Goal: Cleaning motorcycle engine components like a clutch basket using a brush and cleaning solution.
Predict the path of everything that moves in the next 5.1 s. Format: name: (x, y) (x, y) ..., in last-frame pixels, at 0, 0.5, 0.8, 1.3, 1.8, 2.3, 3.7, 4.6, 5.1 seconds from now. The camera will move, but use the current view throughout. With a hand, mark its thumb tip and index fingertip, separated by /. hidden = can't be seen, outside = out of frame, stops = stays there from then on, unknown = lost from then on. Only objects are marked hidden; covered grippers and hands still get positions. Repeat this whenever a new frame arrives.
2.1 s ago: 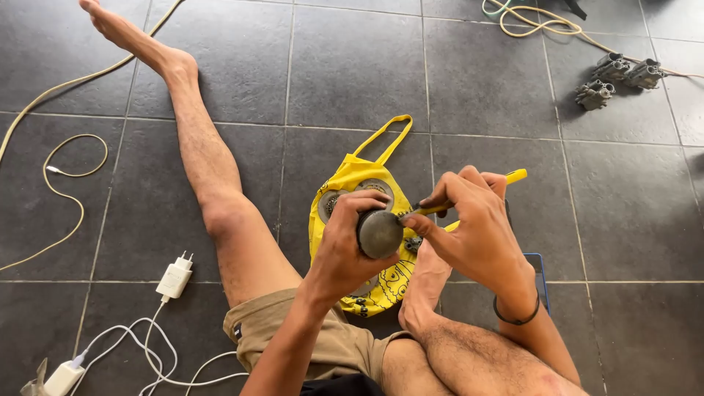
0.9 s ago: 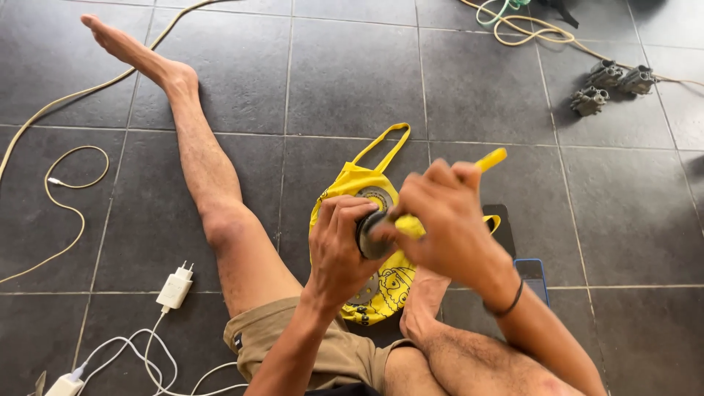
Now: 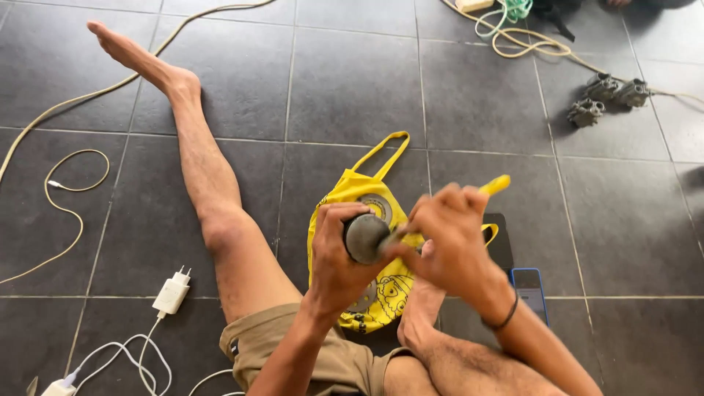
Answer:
gray domed metal cylinder part: (367, 238) (366, 236) (365, 236) (366, 243) (368, 248) (372, 253) stops
yellow-handled wire brush: (442, 215) (438, 224) (438, 217) (435, 212) (440, 210) (438, 206) (431, 225) (446, 225) (437, 234)
left hand: (405, 246)/(364, 212) (405, 259)/(363, 212) (402, 250)/(363, 212) (397, 246)/(364, 217) (398, 252)/(367, 221) (400, 258)/(370, 227) (395, 273)/(386, 230) (395, 269)/(383, 230) (389, 267)/(387, 227)
right hand: (379, 247)/(412, 234) (371, 265)/(403, 250) (376, 255)/(409, 242) (375, 247)/(405, 234) (385, 241)/(417, 230) (383, 234)/(416, 224) (384, 237)/(415, 256) (390, 239)/(425, 261) (383, 247)/(418, 273)

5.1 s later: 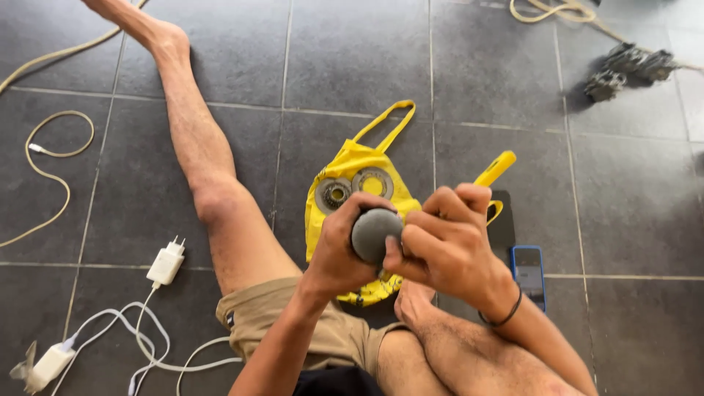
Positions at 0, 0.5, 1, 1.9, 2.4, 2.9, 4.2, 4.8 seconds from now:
gray domed metal cylinder part: (376, 234) (364, 229) (365, 217) (379, 231) (377, 227) (384, 233) stops
yellow-handled wire brush: (445, 216) (452, 196) (434, 232) (436, 218) (432, 235) (426, 229) (440, 240) (439, 237)
left hand: (392, 248)/(391, 206) (398, 244)/(372, 200) (396, 226)/(361, 187) (399, 229)/(379, 204) (401, 229)/(381, 200) (409, 232)/(390, 206) (413, 237)/(393, 211) (415, 241)/(388, 210)
right hand: (386, 229)/(423, 256) (443, 182)/(445, 188) (419, 229)/(417, 215) (407, 213)/(410, 220) (422, 232)/(423, 239) (411, 224)/(414, 235) (421, 238)/(428, 243) (412, 235)/(422, 231)

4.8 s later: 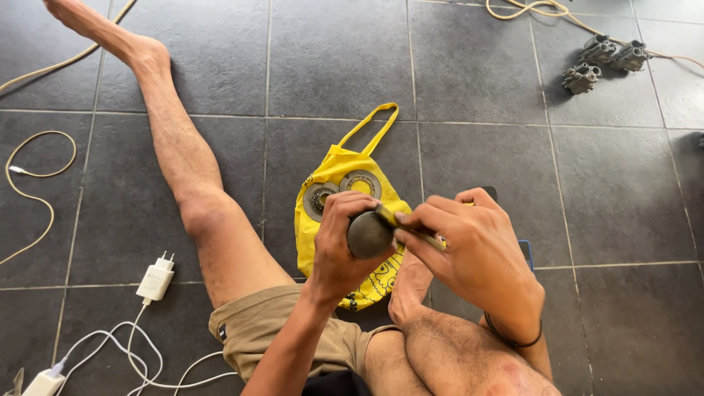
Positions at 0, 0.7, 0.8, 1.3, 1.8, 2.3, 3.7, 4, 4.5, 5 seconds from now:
gray domed metal cylinder part: (371, 234) (362, 232) (362, 230) (358, 234) (358, 230) (360, 222) (357, 225) (363, 226) (357, 229) (368, 233)
yellow-handled wire brush: (425, 234) (425, 240) (427, 245) (428, 219) (436, 203) (427, 185) (409, 219) (403, 224) (410, 216) (427, 208)
left hand: (403, 240)/(374, 209) (392, 236)/(367, 204) (389, 234)/(365, 203) (392, 239)/(368, 208) (391, 244)/(358, 205) (385, 243)/(367, 196) (383, 238)/(366, 207) (388, 243)/(372, 215) (377, 245)/(368, 209) (389, 246)/(378, 212)
right hand: (398, 234)/(409, 230) (403, 240)/(414, 237) (409, 246)/(414, 237) (411, 218)/(404, 198) (414, 215)/(406, 203) (416, 205)/(403, 202) (370, 235)/(392, 225) (366, 245)/(395, 231) (371, 237)/(395, 223) (389, 222)/(415, 214)

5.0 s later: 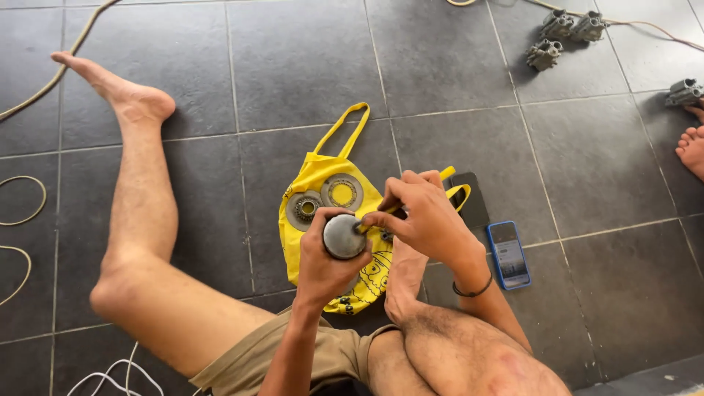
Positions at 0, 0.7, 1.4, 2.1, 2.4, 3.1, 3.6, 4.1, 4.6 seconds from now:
gray domed metal cylinder part: (344, 236) (344, 230) (339, 232) (334, 222) (332, 219) (289, 233) (282, 232) (273, 181) (247, 166)
yellow-handled wire brush: (398, 204) (389, 219) (400, 199) (392, 217) (382, 219) (386, 190) (371, 179) (369, 139) (442, 131)
yellow tote bag with engine parts laid on it: (334, 231) (334, 231) (334, 231) (334, 231) (334, 231) (334, 231) (337, 228) (336, 187) (326, 185)
left hand: (367, 246)/(351, 215) (371, 244)/(349, 210) (364, 243)/(341, 209) (354, 231)/(328, 211) (351, 220)/(323, 209) (302, 222)/(286, 222) (292, 218)/(285, 223) (286, 168)/(276, 169) (273, 158)/(243, 149)
right hand: (362, 224)/(389, 211) (351, 255)/(377, 232) (360, 226)/(390, 210) (390, 216)/(387, 209) (380, 220)/(379, 216) (379, 201)/(384, 192) (364, 194)/(377, 184) (363, 147)/(367, 146) (425, 142)/(423, 138)

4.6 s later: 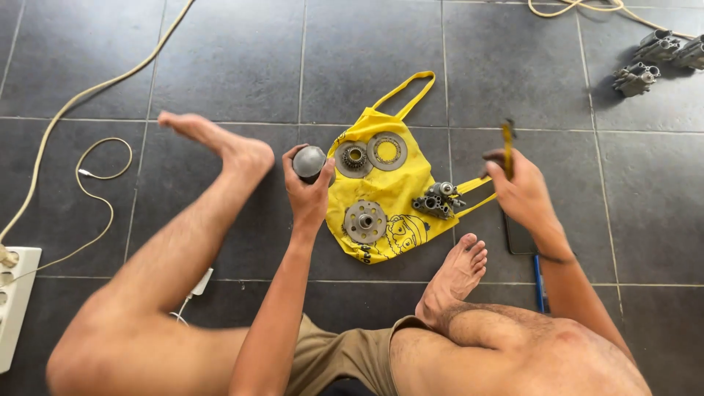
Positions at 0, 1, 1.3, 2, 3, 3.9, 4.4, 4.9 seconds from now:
gray domed metal cylinder part: (309, 163) (496, 118) (504, 120) (392, 190) stops
yellow-handled wire brush: (508, 154) outside outside (430, 209) (411, 215) (409, 200) stops
left hand: (334, 159)/(307, 147) (538, 134)/(490, 83) (547, 135)/(502, 87) (408, 202)/(391, 177) (395, 196)/(393, 182) stops
right hand: (488, 163)/(485, 158) outside outside (432, 221)/(431, 218) (414, 229)/(414, 218) (413, 205)/(411, 200) (414, 209)/(409, 204) (414, 214)/(411, 208)

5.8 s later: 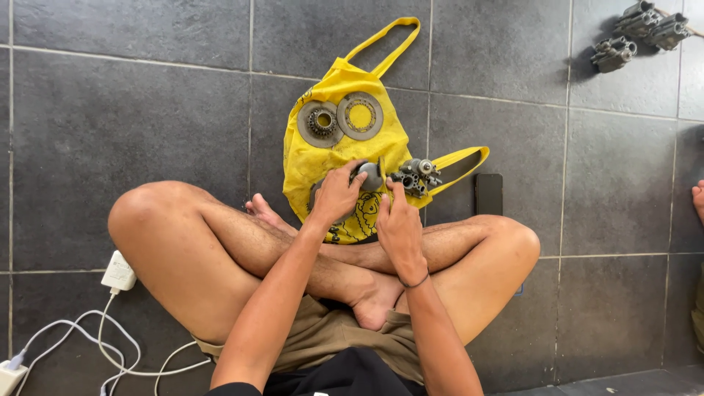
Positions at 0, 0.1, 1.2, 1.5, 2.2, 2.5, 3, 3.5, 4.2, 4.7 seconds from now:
yellow-handled wire brush: (385, 183) (384, 189) (377, 200) (384, 188) (373, 202) (377, 186) (374, 184) (370, 181) (368, 193) (373, 191)
left hand: (365, 169)/(365, 159) (364, 169)/(365, 159) (365, 170)/(364, 159) (363, 171)/(362, 159) (362, 175)/(362, 161) (368, 190)/(363, 159) stops
right hand: (389, 195)/(384, 185) (388, 204)/(384, 194) (381, 218)/(377, 206) (386, 199)/(383, 188) (373, 218)/(371, 208) (380, 200)/(377, 189) (377, 199)/(374, 188) (371, 198)/(369, 184) (370, 211)/(368, 199) (374, 209)/(372, 198)

